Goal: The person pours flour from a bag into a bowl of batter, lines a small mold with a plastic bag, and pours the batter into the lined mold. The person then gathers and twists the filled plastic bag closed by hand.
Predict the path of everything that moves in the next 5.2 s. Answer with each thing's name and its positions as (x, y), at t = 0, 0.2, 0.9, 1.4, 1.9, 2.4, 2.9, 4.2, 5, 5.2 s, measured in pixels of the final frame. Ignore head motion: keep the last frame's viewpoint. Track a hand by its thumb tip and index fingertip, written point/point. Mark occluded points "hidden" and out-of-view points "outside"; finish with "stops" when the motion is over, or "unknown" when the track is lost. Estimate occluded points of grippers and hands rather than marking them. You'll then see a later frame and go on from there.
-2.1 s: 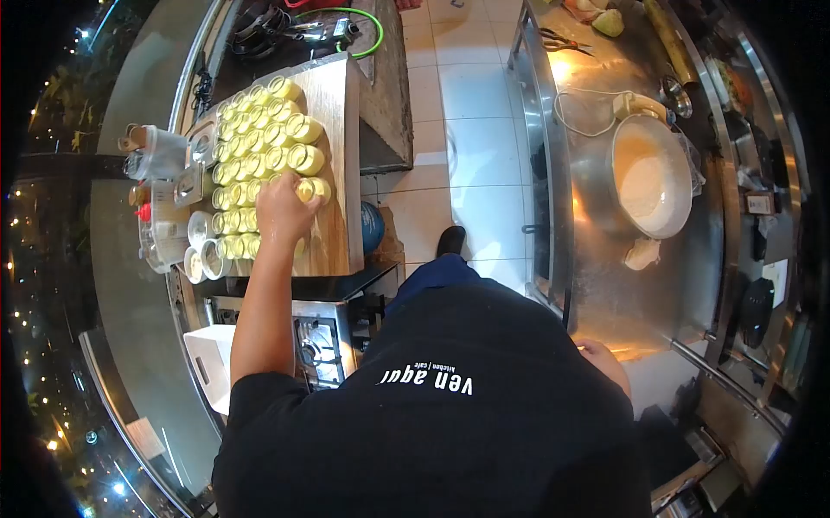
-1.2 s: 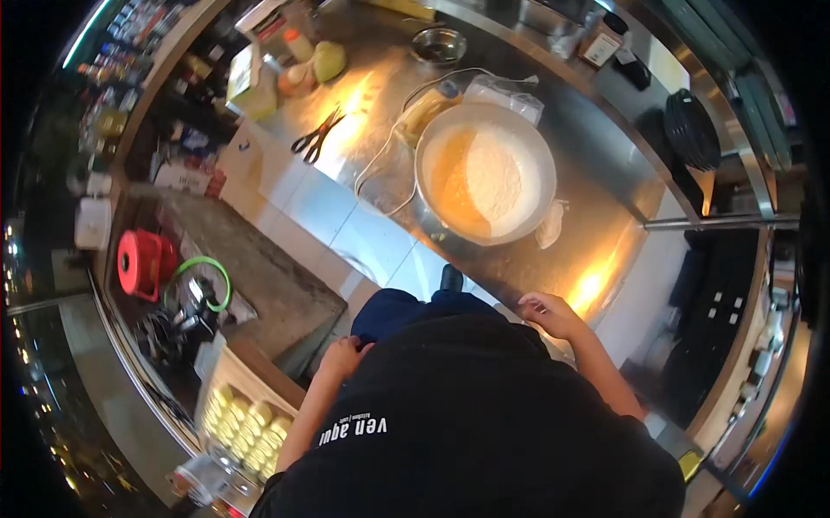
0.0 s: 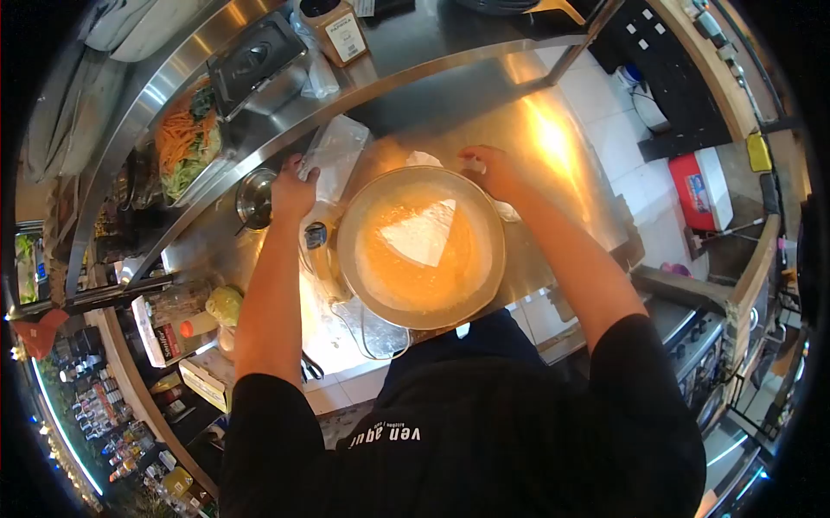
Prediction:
roll of clear plastic bags: (315, 65) (315, 65) (320, 64) (408, 234) (485, 304) (551, 279) (584, 260) (450, 53) (432, 50) (432, 50)
clear plastic bag: hidden hidden hidden hidden hidden (512, 321) (519, 316) (394, 435) (417, 432) (380, 443)
left hand: (314, 169)/(300, 158) (310, 198)/(294, 182) (339, 78)/(309, 94) (406, 310)/(422, 300) (474, 335)/(469, 328) (459, 329)/(459, 313) (403, 362)/(405, 351) (300, 486)/(305, 471) (417, 415)/(409, 414) (366, 443)/(361, 439)
right hand: (468, 172)/(463, 155) (439, 168)/(434, 160) (491, 206)/(485, 191) (478, 247)/(454, 236) (484, 330)/(460, 292) (560, 273)/(525, 257) (598, 260)/(557, 243) (417, 33)/(433, 15) (427, 442)/(418, 415) (375, 438)/(372, 428)

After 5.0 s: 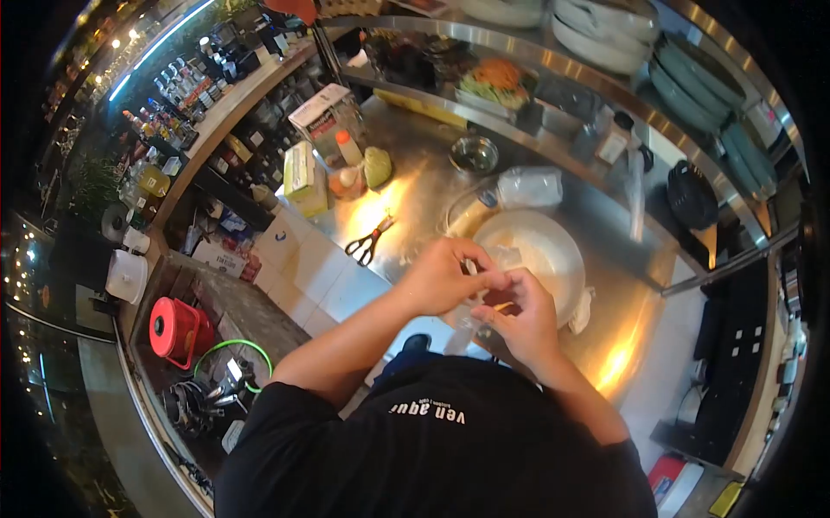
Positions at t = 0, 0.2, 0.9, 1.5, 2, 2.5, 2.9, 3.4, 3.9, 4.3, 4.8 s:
clear plastic bag: (477, 295) (442, 280) (350, 237) (393, 253) (426, 284) (443, 235) (449, 215) (443, 245) (456, 259) (485, 263) (615, 312)
left hand: (497, 282)/(491, 279) (452, 261)/(444, 261) (329, 218)/(326, 207) (358, 236)/(371, 224) (390, 254)/(407, 245) (403, 243)/(408, 224) (404, 236)/(410, 210) (409, 253)/(425, 226) (424, 261)/(445, 228) (453, 267)/(483, 231) (600, 305)/(619, 283)
right hand: (475, 307)/(493, 285) (441, 276)/(449, 269) (384, 218)/(380, 225) (453, 258)/(448, 254) (472, 292)/(476, 287) (462, 262)/(467, 236) (460, 272)/(465, 254) (461, 291)/(462, 272) (484, 308)/(482, 279) (511, 314)/(518, 274) (623, 345)/(636, 320)

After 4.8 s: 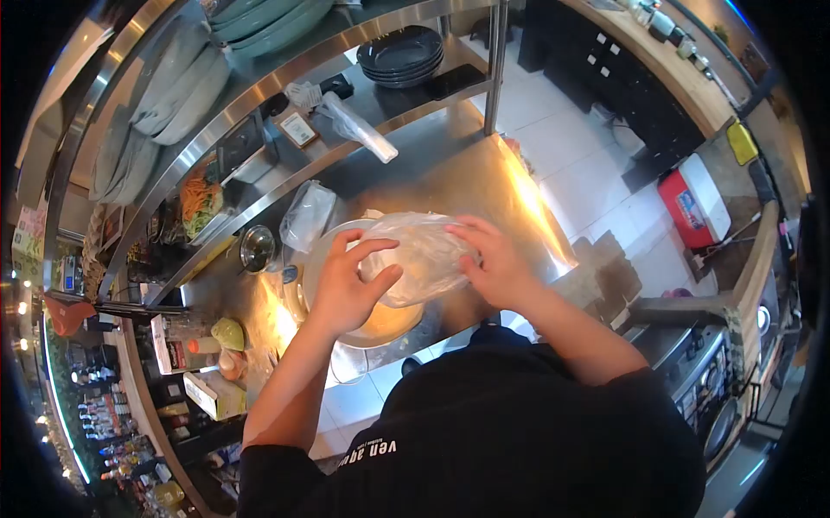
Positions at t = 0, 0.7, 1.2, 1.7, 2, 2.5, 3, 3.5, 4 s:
clear plastic bag: (418, 256) (542, 217) (556, 224) (554, 164) (526, 148) (504, 154) (506, 175) (525, 186) (511, 202)
shallow black bowl: (399, 51) (394, 51) (391, 52) (514, 227) (530, 231) (506, 204) (503, 195) (532, 201) (513, 213)
left hand: (396, 276)/(387, 240) (377, 65)/(370, 75) (354, 54)/(360, 57) (470, 194)/(481, 156) (488, 208)/(496, 174) (462, 206)/(451, 179) (471, 214)/(451, 199) (494, 209)/(481, 190) (476, 216)/(466, 197)
right hand: (465, 258)/(448, 230) (578, 229)/(567, 205) (582, 228)/(576, 204) (576, 171)/(551, 141) (570, 200)/(530, 176) (564, 203)/(566, 189) (541, 254)/(539, 243) (523, 230)/(519, 177) (566, 214)/(554, 155)

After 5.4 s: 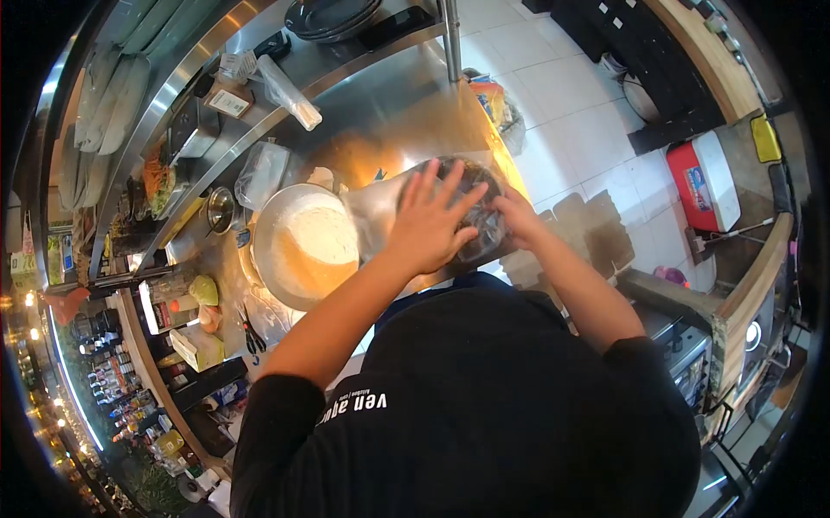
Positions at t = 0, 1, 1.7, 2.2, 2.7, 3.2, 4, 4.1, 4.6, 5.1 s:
large metal mixing bowl: (307, 247) (307, 247) (302, 247) (307, 247) (355, 220) (388, 210) (391, 190) (391, 188) (367, 186) (305, 215)
clear plastic bag: (434, 211) (442, 209) (442, 212) (448, 209) (471, 202) stops
left hand: (465, 224)/(469, 184) (418, 216)/(391, 198) (340, 299)/(328, 298) (311, 305)/(321, 295) (360, 305)/(357, 288) (412, 288)/(396, 275) (417, 269)/(382, 259) (418, 268)/(383, 258) (403, 274)/(368, 265) (352, 309)/(346, 303)
right hand: (489, 204)/(479, 185) (471, 222)/(460, 197) (457, 215)/(448, 194) (449, 179)/(439, 174) (456, 127)/(444, 132) (512, 165)/(502, 157) (542, 192)/(536, 187) (543, 191)/(537, 187) (509, 125)/(498, 117) (512, 141)/(505, 134)

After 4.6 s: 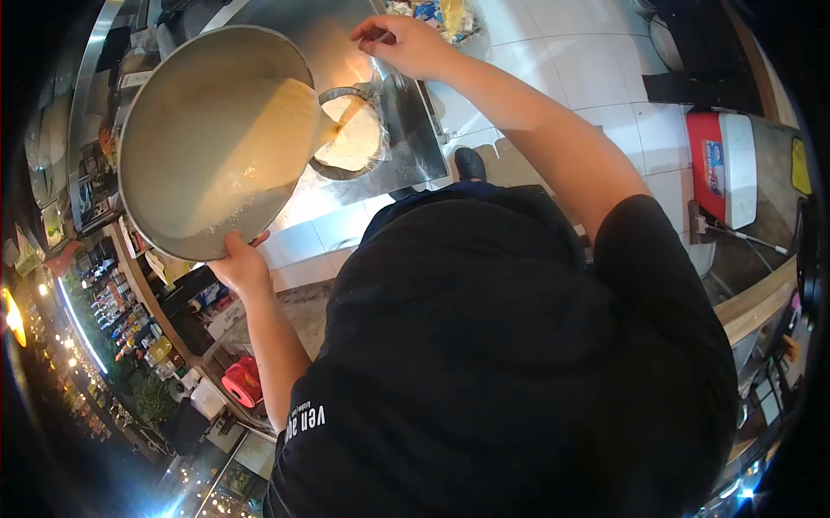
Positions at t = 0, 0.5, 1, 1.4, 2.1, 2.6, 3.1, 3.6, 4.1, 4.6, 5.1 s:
large metal mixing bowl: (218, 144) (175, 179) (198, 157) (233, 143) (254, 141) (230, 156) (229, 172) (226, 186) (219, 223) stops
left hand: (231, 231)/(210, 221) (205, 257)/(205, 250) (228, 238)/(210, 228) (245, 225)/(229, 217) (256, 223)/(253, 214) (253, 225)/(239, 215) (255, 235)/(262, 217) (245, 243)/(258, 221) (248, 251)/(254, 236) (243, 245)/(256, 234) (304, 190)/(298, 185)
right hand: (367, 49)/(359, 40) (399, 62)/(391, 55) (402, 80)/(395, 72) (370, 66)/(357, 48) (328, 50)/(322, 39) (339, 52)/(325, 18) (413, 85)/(398, 66) (422, 91)/(407, 77) (419, 93)/(405, 81) (313, 76)/(296, 76) (307, 112)/(300, 123)

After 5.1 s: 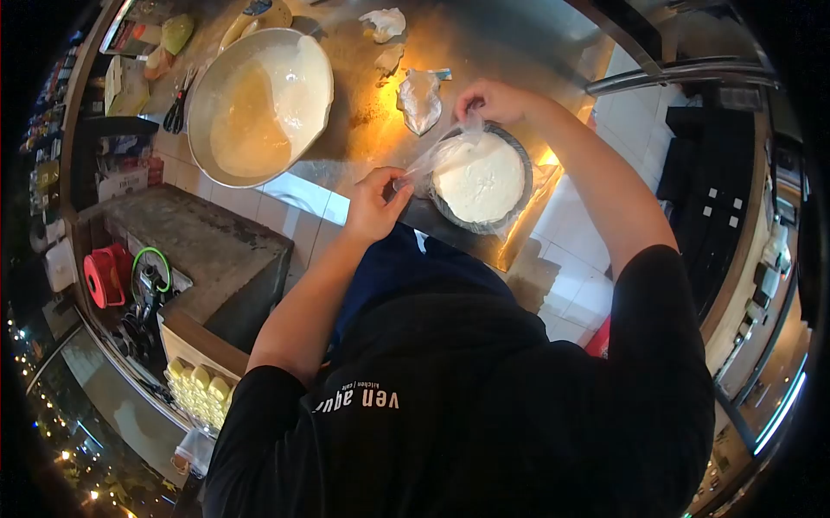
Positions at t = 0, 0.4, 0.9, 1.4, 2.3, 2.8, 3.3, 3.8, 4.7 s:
clear plastic bag: (471, 174) (479, 178) (478, 178) (478, 179) (470, 181) (474, 184) (492, 173) (484, 179) (495, 189)
shallow black bowl: (480, 176) (480, 176) (480, 176) (480, 176) (480, 180) (488, 186) (507, 181) (497, 186) (514, 200)
left hand: (409, 190)/(404, 177) (437, 220)/(438, 211) (439, 219)/(444, 211) (439, 210)/(436, 204) (452, 147)/(457, 146) (445, 145)/(467, 135) (437, 128)/(463, 118) (429, 155)/(460, 140) (469, 163)/(466, 162)
right hand: (473, 123)/(457, 124) (501, 125)/(499, 125) (501, 130)/(505, 125) (489, 119)/(490, 116) (532, 202)/(522, 194) (559, 223)/(534, 206) (573, 187)/(536, 158) (551, 173)/(511, 149) (568, 190)/(531, 170)

